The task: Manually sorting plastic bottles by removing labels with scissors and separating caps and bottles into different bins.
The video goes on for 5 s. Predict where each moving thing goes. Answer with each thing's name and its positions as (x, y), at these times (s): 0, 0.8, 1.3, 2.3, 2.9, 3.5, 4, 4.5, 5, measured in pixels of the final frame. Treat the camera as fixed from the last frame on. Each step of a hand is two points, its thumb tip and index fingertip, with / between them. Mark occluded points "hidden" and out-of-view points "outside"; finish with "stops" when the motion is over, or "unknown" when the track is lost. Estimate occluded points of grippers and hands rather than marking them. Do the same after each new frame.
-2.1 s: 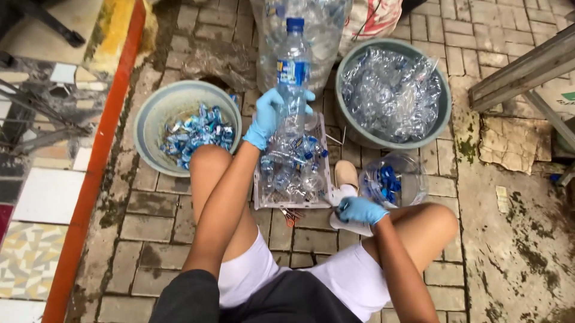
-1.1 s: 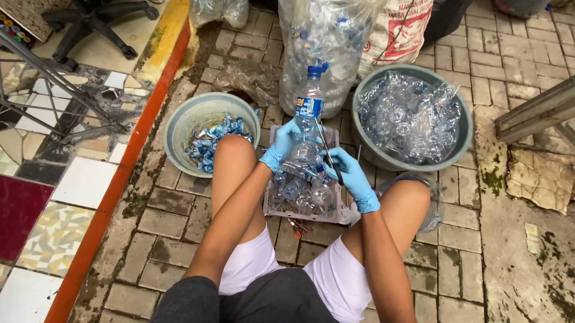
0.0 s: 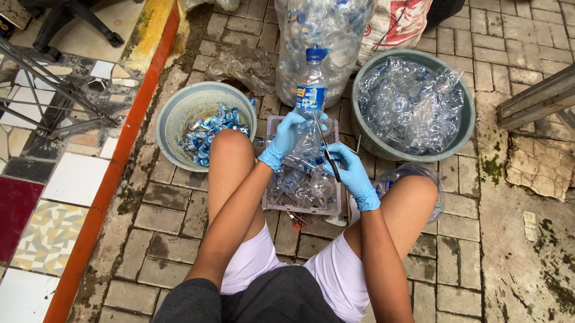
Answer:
blue bottle label: (310, 98) (309, 101) (303, 104) (298, 98) (308, 101) (308, 101) (314, 103) stops
blue bottle cap: (314, 54) (311, 61) (302, 64) (292, 54) (305, 58) (308, 60) (319, 64) stops
left hand: (304, 118)/(315, 101) (296, 102)/(320, 114) (298, 105)/(316, 109) (288, 112)/(302, 101) (306, 112)/(325, 119) (315, 123)/(308, 103) (314, 120)/(314, 103) stops

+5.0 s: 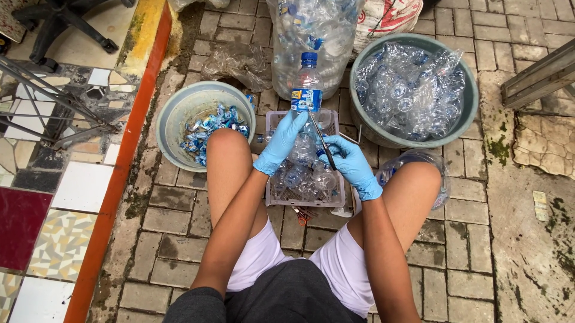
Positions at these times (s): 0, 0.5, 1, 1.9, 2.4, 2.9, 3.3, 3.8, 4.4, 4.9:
clear plastic bottle with blue cap: (305, 108) (304, 111) (304, 112) (302, 115) (304, 116) (304, 115) (308, 119) (313, 119) (292, 110) (273, 115)
black-handled scissors: (323, 141) (322, 144) (322, 145) (322, 151) (323, 150) (325, 148) (327, 144) (327, 142) (325, 158) (337, 212)
blue bottle label: (305, 100) (304, 102) (305, 103) (303, 106) (306, 106) (304, 105) (310, 110) (315, 111) (293, 104) (273, 109)
blue bottle cap: (309, 58) (307, 62) (309, 62) (307, 66) (310, 66) (307, 64) (315, 69) (326, 74) (297, 67) (273, 75)
left hand: (305, 116)/(307, 100) (304, 121)/(302, 102) (305, 121)/(302, 101) (303, 121)/(300, 102) (306, 123)/(302, 103) (307, 124)/(302, 105) (312, 127)/(310, 111) (317, 131)/(313, 112) (306, 120)/(294, 112) (284, 120)/(273, 112)
right hand: (318, 158)/(320, 141) (317, 159)/(320, 143) (315, 160)/(318, 143) (314, 162)/(317, 144) (316, 161)/(319, 145) (317, 161)/(319, 144) (318, 156)/(320, 141) (318, 156)/(321, 142) (326, 172)/(328, 156) (347, 221)/(341, 220)

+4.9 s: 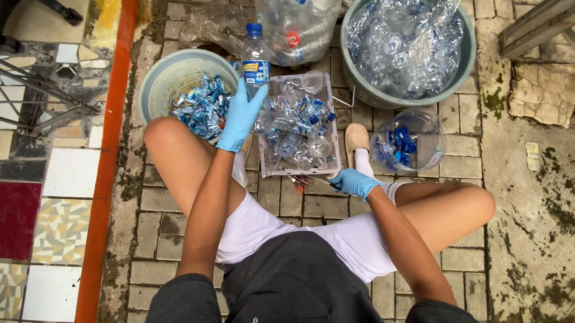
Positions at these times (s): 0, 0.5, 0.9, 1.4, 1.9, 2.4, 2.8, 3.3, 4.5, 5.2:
clear plastic bottle with blue cap: (256, 79) (264, 81) (268, 83) (260, 88) (231, 106) (189, 118) (211, 112) (214, 112) (197, 115) (175, 118)
blue bottle label: (256, 72) (264, 73) (269, 78) (261, 84) (221, 96) (195, 92) (205, 109) (209, 106) (182, 96) (218, 85)
blue bottle cap: (254, 29) (265, 30) (274, 37) (267, 49) (209, 64) (147, 80) (194, 69) (201, 78) (187, 84) (146, 93)
left hand: (270, 86)/(256, 75) (275, 88)/(260, 76) (283, 93)/(264, 79) (271, 101)/(254, 84) (242, 113)/(229, 102) (188, 127)/(203, 115) (204, 129)/(221, 114) (228, 121)/(229, 120) (214, 123)/(173, 118) (188, 116)/(171, 121)
right hand: (337, 187)/(330, 187) (331, 191)/(327, 189) (323, 177)/(323, 176) (280, 91)/(285, 95) (222, 76)/(234, 88) (207, 65)/(220, 79) (197, 60)/(210, 64) (181, 32)/(186, 41) (187, 95)/(186, 97) (221, 91)/(218, 89)

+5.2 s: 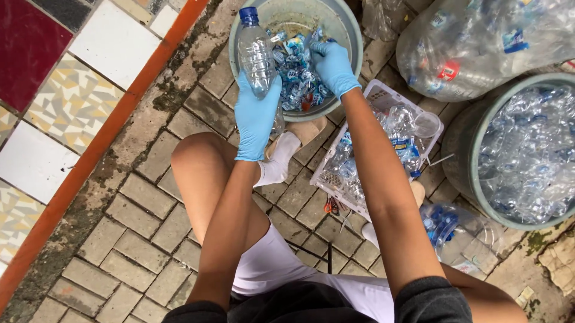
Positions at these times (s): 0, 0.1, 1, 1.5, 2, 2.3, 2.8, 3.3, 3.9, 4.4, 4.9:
clear plastic bottle with blue cap: (260, 70) (262, 70) (265, 73) (268, 73) (267, 75) (264, 73) (300, 69) (435, 136) (442, 181) (443, 196) (431, 216)
blue bottle label: (317, 45) (316, 44) (310, 41) (309, 39) (303, 37) (294, 30) hidden hidden hidden hidden hidden
blue bottle cap: (249, 15) (252, 16) (257, 21) (260, 22) (259, 23) (255, 20) (303, 16) (487, 113) (498, 188) (495, 205) (493, 222)
left hand: (278, 83)/(251, 67) (278, 83)/(252, 67) (282, 87)/(258, 69) (284, 89)/(260, 72) (284, 89)/(259, 71) (282, 88)/(260, 71) (314, 91)/(293, 68) (418, 158)/(427, 113) (428, 193)/(448, 159) (429, 204)/(454, 178) (426, 231)/(438, 209)
right hand: (316, 55)/(313, 48) (317, 57)/(312, 45) (309, 47)/(313, 45) (305, 35)/(310, 44) (296, 44)/outside (304, 42)/(312, 9) (343, 27)/(348, 48) (537, 146)/(499, 175) (499, 182)/(475, 212) (502, 198)/(479, 211) (497, 213)/(481, 226)

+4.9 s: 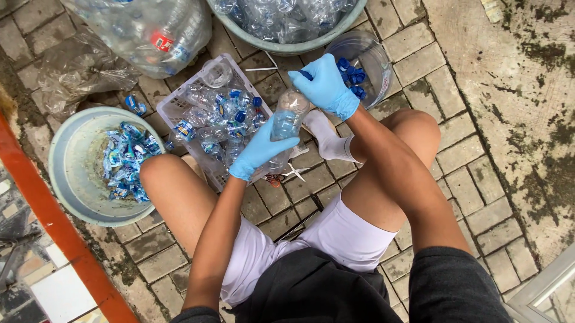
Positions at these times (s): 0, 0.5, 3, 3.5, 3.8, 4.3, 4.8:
blue bottle cap: (306, 76) (340, 42) hidden hidden hidden hidden hidden
left hand: (294, 141)/(287, 112) (287, 137)/(299, 120) (230, 175)/(247, 154) (233, 167)/(249, 148) (236, 158)/(250, 143) (240, 158)/(241, 151) (239, 160)/(228, 147)
right hand: (294, 73)/(309, 86) (328, 43)/(336, 58) unknown

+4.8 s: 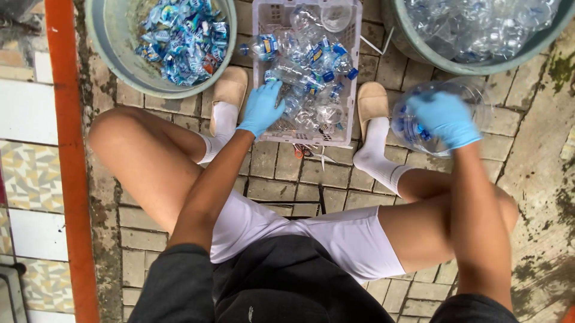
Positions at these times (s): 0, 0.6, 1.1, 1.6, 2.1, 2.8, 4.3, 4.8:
black-handled scissors: (323, 156) (318, 146) (315, 143) (317, 142) (320, 142) (368, 112) (309, 108) (307, 105)
clear capless bottle with blue label: (294, 76) (294, 76) (294, 63) (290, 70) (289, 65) (287, 95) (259, 73) (250, 76)
left hand: (282, 102)/(279, 81) (285, 74)/(298, 53) (296, 59)/(301, 48) (277, 83)/(274, 66) (282, 93)/(274, 72) (298, 90)/(288, 75) (286, 72)/(270, 55) (280, 67)/(271, 60)
right hand: (407, 99)/(414, 107) (315, 160)/(321, 154) (314, 143)/(318, 131) (316, 136)/(318, 132) (320, 153)/(322, 145) (345, 124)/(368, 102) (328, 129)/(315, 126) (325, 136)/(311, 119)

